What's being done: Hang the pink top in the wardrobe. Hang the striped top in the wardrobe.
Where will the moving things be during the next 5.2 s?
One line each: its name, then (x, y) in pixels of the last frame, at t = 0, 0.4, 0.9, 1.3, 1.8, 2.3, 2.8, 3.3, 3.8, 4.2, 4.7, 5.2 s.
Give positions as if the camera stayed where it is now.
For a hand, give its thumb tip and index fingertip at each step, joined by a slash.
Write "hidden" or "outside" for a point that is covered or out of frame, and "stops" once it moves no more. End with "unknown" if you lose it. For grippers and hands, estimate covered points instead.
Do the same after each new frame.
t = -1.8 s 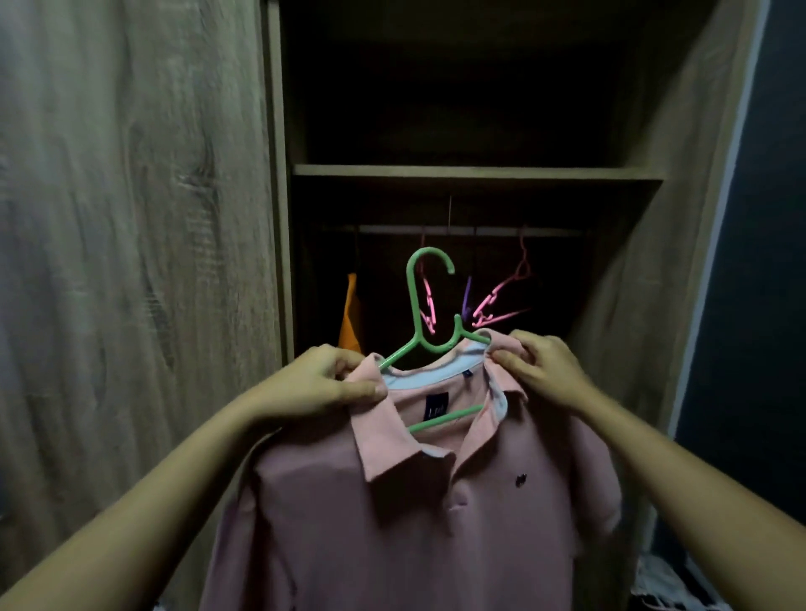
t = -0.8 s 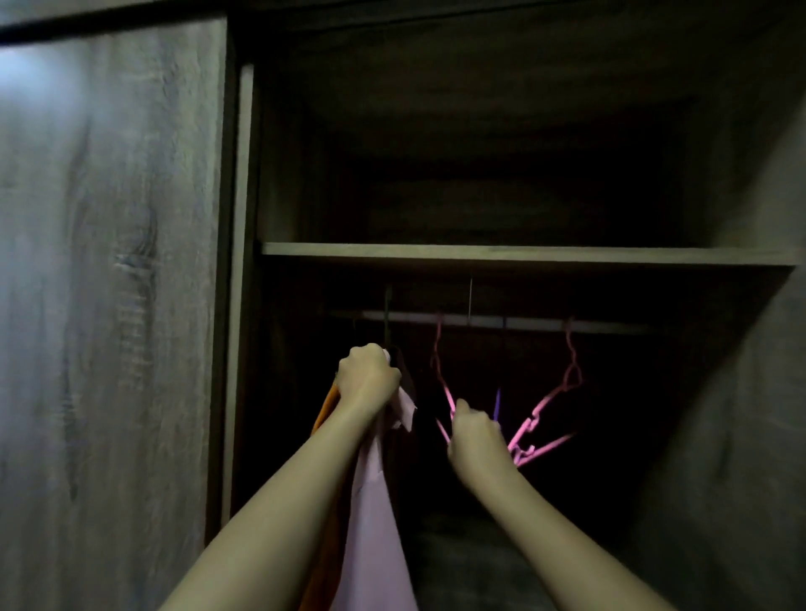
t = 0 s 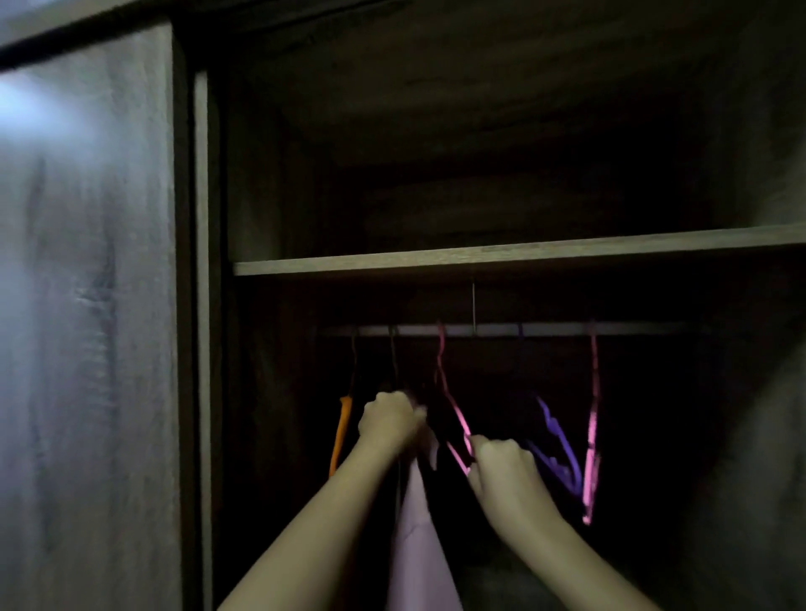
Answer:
pink hanger: (456, 413) (445, 403) hidden hidden hidden hidden (458, 437) stops
left hand: (419, 408)/(401, 412) (374, 417)/(366, 417) outside outside outside outside outside outside outside outside outside outside
right hand: (485, 458)/(472, 449) (448, 467)/(445, 439) outside outside outside outside outside outside outside outside outside outside

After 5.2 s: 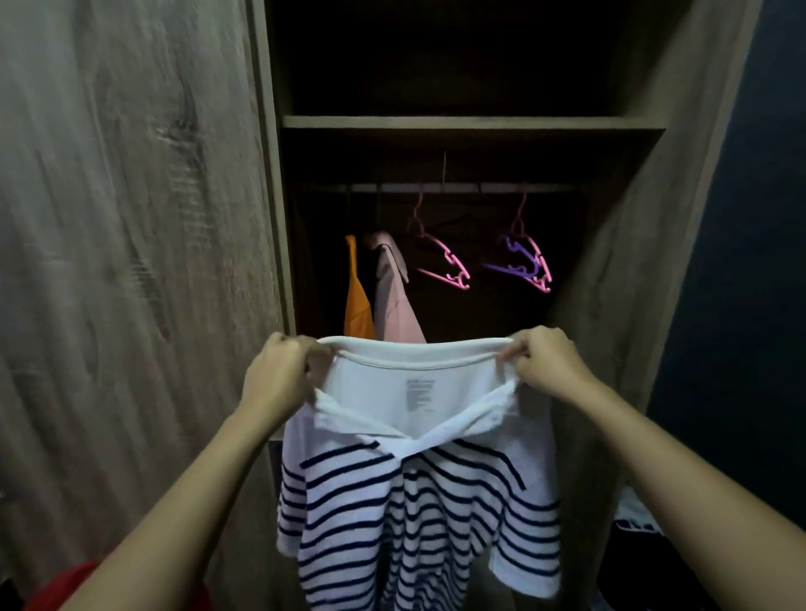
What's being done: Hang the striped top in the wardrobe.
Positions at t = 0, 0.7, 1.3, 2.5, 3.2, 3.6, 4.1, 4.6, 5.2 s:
white and navy striped polo shirt: (416, 504) (520, 390) (543, 343) (504, 475) (555, 480) (558, 489) (514, 497) (523, 502) (505, 506)
pink hanger: (438, 256) (438, 256) (445, 242) (449, 398) (464, 332) (546, 336) (517, 340) (507, 332) (493, 325)
left hand: (309, 364)/(331, 348) (429, 262)/(433, 265) (454, 236)/(450, 234) (403, 428)/(407, 429) (452, 453)/(448, 428) (394, 455)/(423, 437) (460, 396)/(464, 343) (417, 348)/(398, 351) (396, 328)/(400, 343)
right hand: (528, 359)/(498, 362) (515, 299)/(490, 304) (551, 280)/(529, 282) (481, 368)/(451, 354) (491, 301)/(520, 311) (584, 310)/(590, 327) (538, 325)/(571, 352) (574, 318)/(563, 324) (577, 342)/(578, 345)

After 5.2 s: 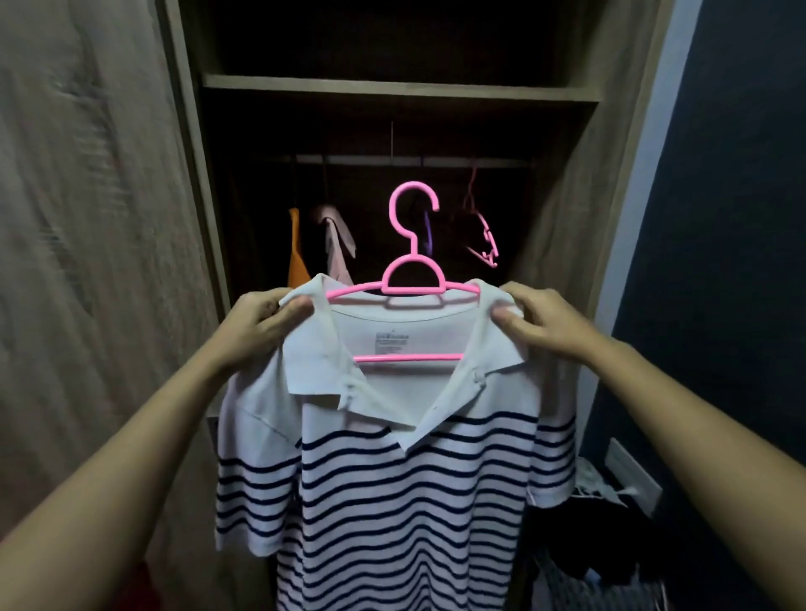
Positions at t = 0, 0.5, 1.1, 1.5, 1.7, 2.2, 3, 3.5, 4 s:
white and navy striped polo shirt: (403, 466) (433, 442) (405, 429) (405, 440) (395, 441) (378, 417) (373, 406) (370, 405) (412, 377)
pink hanger: (412, 294) (429, 269) (454, 283) (425, 278) (413, 277) (396, 264) (372, 261) (384, 263) (399, 247)
left hand: (309, 296)/(315, 312) (268, 348)/(268, 335) (213, 329)/(211, 337) (312, 295)/(325, 298) (327, 305)/(320, 314) (318, 269)/(315, 272) (312, 272)/(318, 263) (328, 275)/(313, 283) (348, 234)/(339, 238)
right hand: (493, 310)/(497, 313) (503, 272)/(505, 255) (521, 289)/(527, 281) (490, 286)/(489, 282) (472, 288)/(471, 282) (459, 284)/(459, 277) (449, 272)/(449, 272) (384, 267)/(384, 276) (387, 262)/(386, 255)

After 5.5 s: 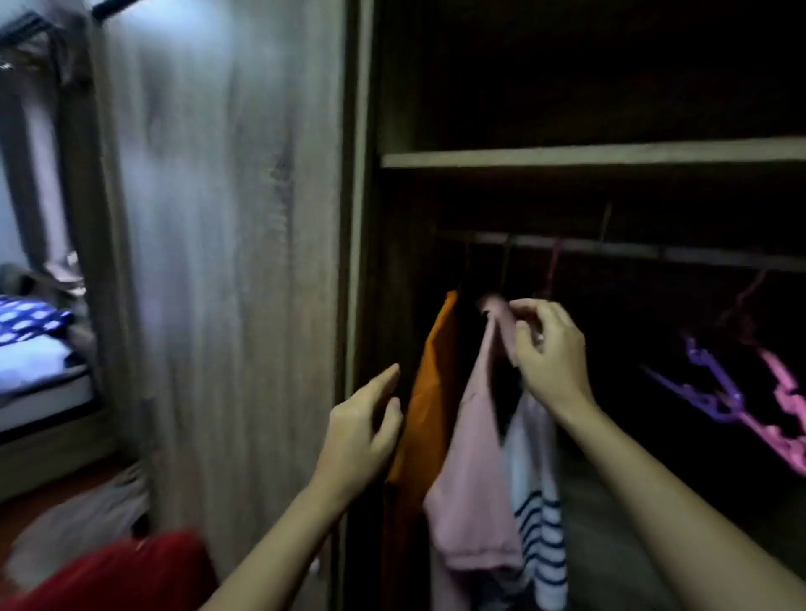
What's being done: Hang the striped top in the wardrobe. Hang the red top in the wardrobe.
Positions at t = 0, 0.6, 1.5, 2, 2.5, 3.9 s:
left hand: (399, 402)/(399, 366) outside outside outside outside (649, 336)/(588, 329)
right hand: (522, 322)/(513, 306) (98, 557)/(107, 544) (63, 509)/(63, 498) (69, 547)/(42, 549) (187, 485)/(177, 469) outside/(801, 452)

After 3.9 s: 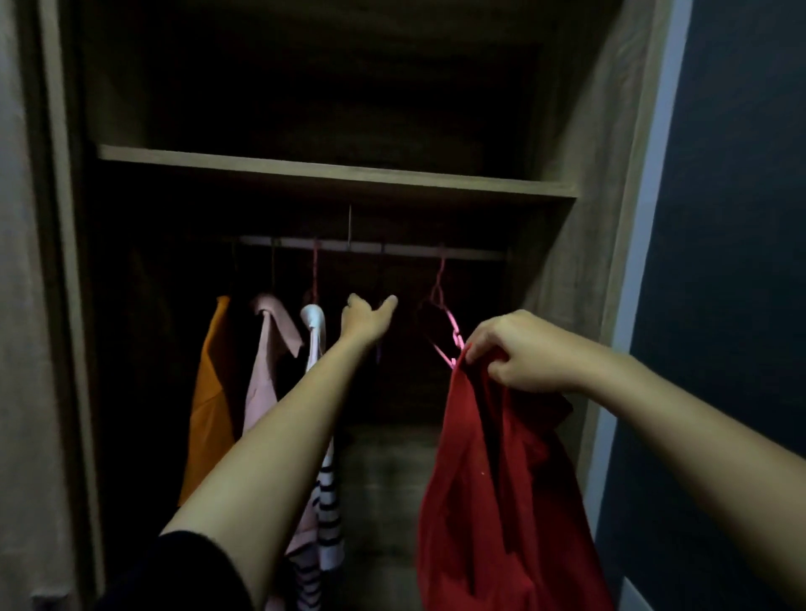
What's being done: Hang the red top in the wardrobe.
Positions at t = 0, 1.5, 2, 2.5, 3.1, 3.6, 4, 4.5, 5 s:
red polo shirt with yellow trim: (504, 498) outside outside outside outside outside outside outside outside
purple hanger: (379, 340) (236, 510) (228, 448) (354, 546) (340, 472) (290, 419) (349, 362) (312, 409) (338, 422)
left hand: (393, 302)/(356, 304) (148, 591)/(186, 558) outside (201, 529)/(218, 538) (197, 505)/(195, 481) (149, 459)/(149, 450) (129, 456)/(123, 432) (135, 472)/(179, 434) (257, 477)/(223, 474)
right hand: (496, 360)/(459, 356) (298, 476)/(277, 430) (275, 408)/(312, 394) (387, 521)/(419, 492) (388, 450)/(391, 435) (441, 445)/(442, 440) (476, 403)/(475, 397) (444, 413)/(449, 416) (324, 424)/(312, 439)

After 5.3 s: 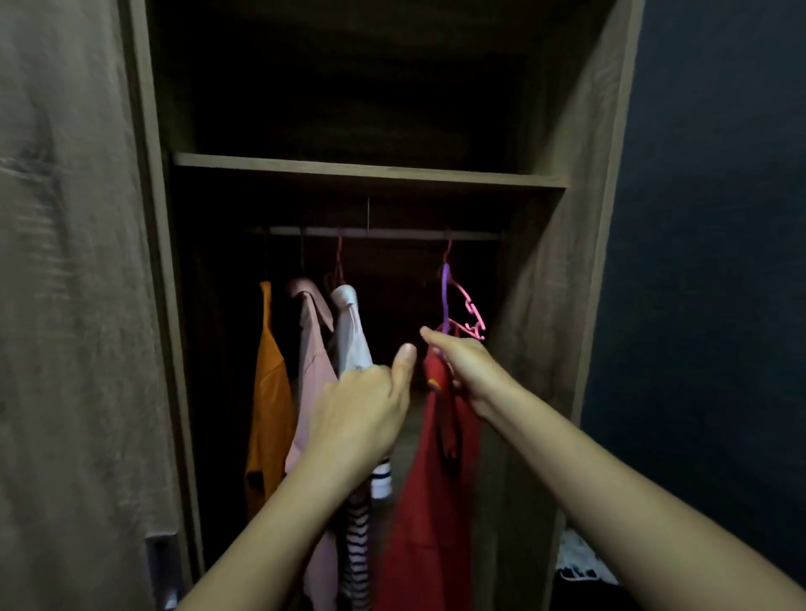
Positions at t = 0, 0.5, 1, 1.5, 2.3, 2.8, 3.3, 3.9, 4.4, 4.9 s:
red polo shirt with yellow trim: (435, 510) (431, 418) (396, 377) (406, 410) stops
purple hanger: (445, 328) (428, 279) (397, 243) (400, 231) hidden hidden hidden hidden hidden hidden
left hand: (407, 356)/(393, 376) (376, 329)/(346, 302) (363, 319)/(356, 294) (362, 306)/(349, 281) outside outside outside outside outside outside
right hand: (418, 334)/(427, 355) (421, 288)/(422, 296) (396, 251)/(391, 251) (392, 254)/(390, 251) outside outside outside outside outside (116, 521)/(76, 538)

